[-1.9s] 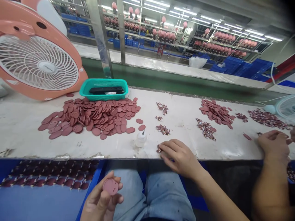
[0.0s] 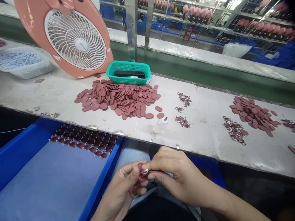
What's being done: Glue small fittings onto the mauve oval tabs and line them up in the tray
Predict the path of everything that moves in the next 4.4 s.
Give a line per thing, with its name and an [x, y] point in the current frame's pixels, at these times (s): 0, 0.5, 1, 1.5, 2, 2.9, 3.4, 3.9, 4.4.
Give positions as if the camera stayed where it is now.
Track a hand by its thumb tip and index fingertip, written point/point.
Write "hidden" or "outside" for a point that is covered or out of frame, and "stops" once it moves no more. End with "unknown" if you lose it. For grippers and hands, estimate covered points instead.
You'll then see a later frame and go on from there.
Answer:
mauve oval tab: [142, 171] [141, 171] [141, 170] [141, 169] [136, 175] [98, 165] [99, 162] [99, 159] hidden
small metal clasp fitting: [145, 173] [144, 173] [144, 173] [144, 172] [140, 175] [95, 166] [103, 159] [103, 158] hidden
left hand: [141, 166]/[147, 166] [141, 166]/[145, 165] [142, 166]/[145, 164] [142, 166]/[144, 163] [134, 168]/[142, 169] [102, 163]/[102, 165] [104, 161]/[105, 161] [104, 159]/[104, 160] [121, 117]/[119, 110]
right hand: [148, 174]/[142, 176] [147, 175]/[140, 175] [147, 174]/[140, 175] [147, 172]/[142, 176] [144, 181]/[137, 171] [107, 168]/[100, 162] [134, 168]/[126, 166] [149, 160]/[142, 158] [181, 73]/[183, 71]

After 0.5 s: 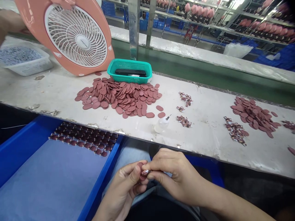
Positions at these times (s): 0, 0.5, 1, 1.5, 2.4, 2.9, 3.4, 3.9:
mauve oval tab: [142, 170] [142, 169] [142, 168] [138, 174] [98, 164] [99, 160] [99, 157] hidden
small metal clasp fitting: [145, 173] [146, 172] [145, 171] [141, 174] [96, 165] [103, 157] [103, 157] hidden
left hand: [142, 165]/[146, 164] [143, 165]/[145, 163] [143, 165]/[145, 162] [136, 167]/[143, 169] [103, 161]/[103, 163] [104, 160]/[105, 160] [104, 158]/[104, 158] [122, 116]/[120, 109]
right hand: [148, 174]/[142, 174] [149, 173]/[142, 175] [148, 171]/[143, 175] [145, 180]/[138, 170] [108, 167]/[101, 160] [134, 168]/[126, 165] [149, 159]/[142, 157] [183, 72]/[185, 71]

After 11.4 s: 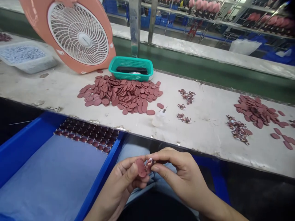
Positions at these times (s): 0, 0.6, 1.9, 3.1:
mauve oval tab: [141, 168] [139, 166] [128, 166] [97, 182]
small metal clasp fitting: [149, 163] [143, 165] [132, 172] [97, 183]
left hand: [140, 162]/[147, 162] [141, 161]/[147, 166] [138, 164]/[143, 163] [124, 168]/[133, 171]
right hand: [152, 166]/[147, 160] [149, 169]/[142, 165] [145, 172]/[139, 172] [135, 179]/[127, 167]

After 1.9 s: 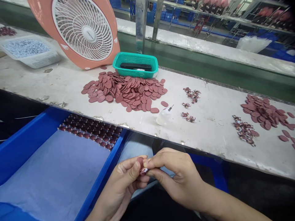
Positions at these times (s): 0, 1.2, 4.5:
mauve oval tab: [141, 165] [125, 172] [36, 128]
small metal clasp fitting: [144, 171] hidden [38, 125]
left hand: [143, 162]/[148, 161] [129, 166]/[138, 168] unknown
right hand: [150, 170]/[144, 170] [141, 177]/[133, 164] [169, 145]/[158, 150]

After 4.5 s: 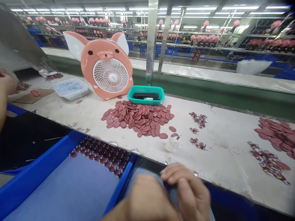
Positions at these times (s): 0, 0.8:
clear plastic glue bottle: [173, 144] [182, 152]
right hand: [182, 178]/[172, 183] [177, 156]/[176, 150]

